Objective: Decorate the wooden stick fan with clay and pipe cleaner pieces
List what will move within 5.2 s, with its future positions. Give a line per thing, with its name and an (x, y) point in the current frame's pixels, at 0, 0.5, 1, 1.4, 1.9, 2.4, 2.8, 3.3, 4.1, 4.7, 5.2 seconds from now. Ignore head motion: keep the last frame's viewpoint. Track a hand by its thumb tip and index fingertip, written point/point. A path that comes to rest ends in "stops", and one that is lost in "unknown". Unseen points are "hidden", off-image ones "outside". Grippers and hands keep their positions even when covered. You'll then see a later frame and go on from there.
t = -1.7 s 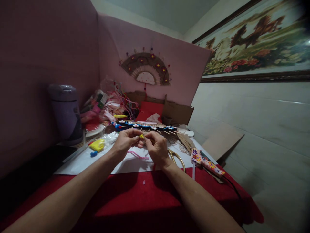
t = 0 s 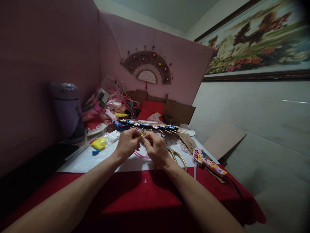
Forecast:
yellow pipe cleaner: (142, 136) (142, 138) (144, 137) (144, 136) (144, 136) (144, 135) (144, 136) (155, 131) (159, 127) (162, 126) (167, 130)
gold-handled scissors: (173, 155) (173, 155) (173, 155) (173, 155) (173, 155) (173, 155) (173, 155) (166, 156) (184, 167) (166, 154) (164, 154)
left hand: (144, 137)/(142, 138) (139, 139)/(142, 140) (142, 140)/(145, 142) (146, 135)/(144, 137) (147, 134)/(145, 136) (149, 135)/(147, 136) (146, 137)/(145, 137) (142, 130)/(140, 130) (143, 132)/(142, 129) (143, 134)/(142, 131) (146, 137)/(143, 135)
right hand: (145, 139)/(145, 143) (145, 141)/(142, 144) (146, 141)/(143, 142) (146, 138)/(144, 140) (146, 138)/(144, 140) (147, 136)/(145, 139) (145, 135)/(147, 139) (170, 147)/(170, 151) (185, 178)/(181, 170) (165, 166)/(168, 151) (162, 163)/(166, 151)

